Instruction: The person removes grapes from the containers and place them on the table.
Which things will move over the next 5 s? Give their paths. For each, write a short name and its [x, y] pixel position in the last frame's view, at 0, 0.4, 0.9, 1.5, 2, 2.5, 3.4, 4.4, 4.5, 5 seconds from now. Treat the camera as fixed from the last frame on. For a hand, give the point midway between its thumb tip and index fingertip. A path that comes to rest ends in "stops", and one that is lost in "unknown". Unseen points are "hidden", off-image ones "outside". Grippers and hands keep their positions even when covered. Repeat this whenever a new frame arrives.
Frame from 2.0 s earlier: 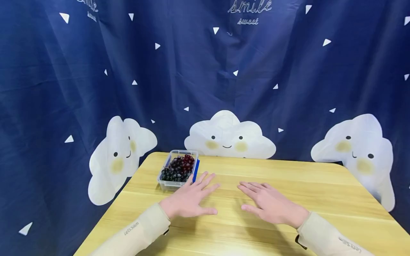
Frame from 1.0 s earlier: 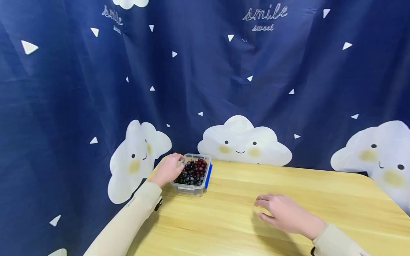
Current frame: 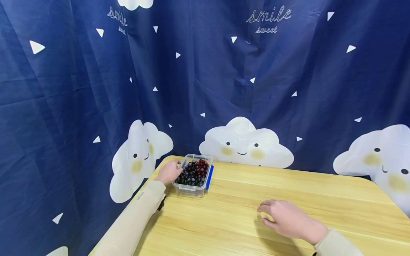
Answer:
clear plastic container with blue clips: [193, 176] [194, 175] [194, 177] [200, 181] [208, 183] [214, 187] [220, 193] [224, 201] stops
bunch of black grapes: [190, 180] [189, 179] [190, 181] [197, 186] [206, 191] [213, 195] [220, 201] [225, 209] stops
bunch of red grapes: [202, 168] [202, 168] [203, 169] [208, 172] [215, 176] [221, 179] [228, 184] [232, 191] stops
left hand: [180, 167] [179, 171] [180, 173] [185, 176] [192, 180] [198, 183] [204, 181] [210, 181] stops
right hand: [259, 217] [259, 219] [255, 221] [242, 211] [235, 193] [230, 180] [234, 185] [238, 193] stops

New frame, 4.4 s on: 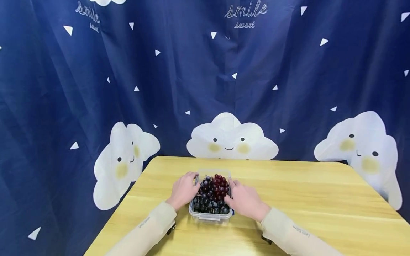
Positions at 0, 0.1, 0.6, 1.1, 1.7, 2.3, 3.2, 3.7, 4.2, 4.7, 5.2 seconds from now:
bunch of black grapes: [210, 206] [210, 206] [210, 206] [211, 206] [211, 206] [211, 206] [210, 206] [211, 206] [211, 205] [213, 202] [214, 196]
bunch of red grapes: [220, 187] [220, 185] [219, 184] [219, 186] [213, 183] [214, 187] [217, 193] stops
right hand: [226, 188] [226, 188] [226, 188] [227, 189] [223, 191] [207, 195] [198, 205] [199, 202] [199, 204] [202, 198] [203, 193]

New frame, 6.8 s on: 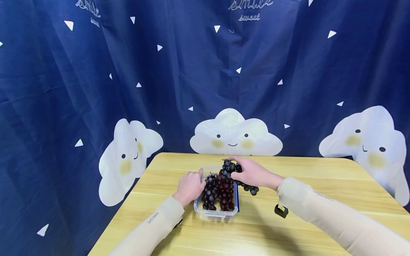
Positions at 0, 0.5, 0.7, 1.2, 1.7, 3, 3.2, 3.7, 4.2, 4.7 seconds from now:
bunch of black grapes: [239, 177] [248, 177] [250, 178] [253, 181] [253, 184] [254, 189] [254, 188] [253, 189] [249, 190] [249, 191]
right hand: [228, 166] [239, 165] [242, 166] [246, 168] [246, 172] [251, 177] [250, 179] [252, 183] [248, 183] [248, 177]

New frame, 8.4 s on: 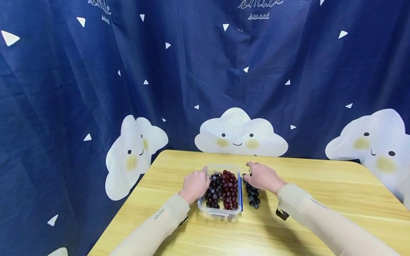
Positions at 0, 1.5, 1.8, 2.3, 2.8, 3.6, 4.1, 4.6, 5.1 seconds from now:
right hand: [245, 170] [220, 175] [221, 177] stops

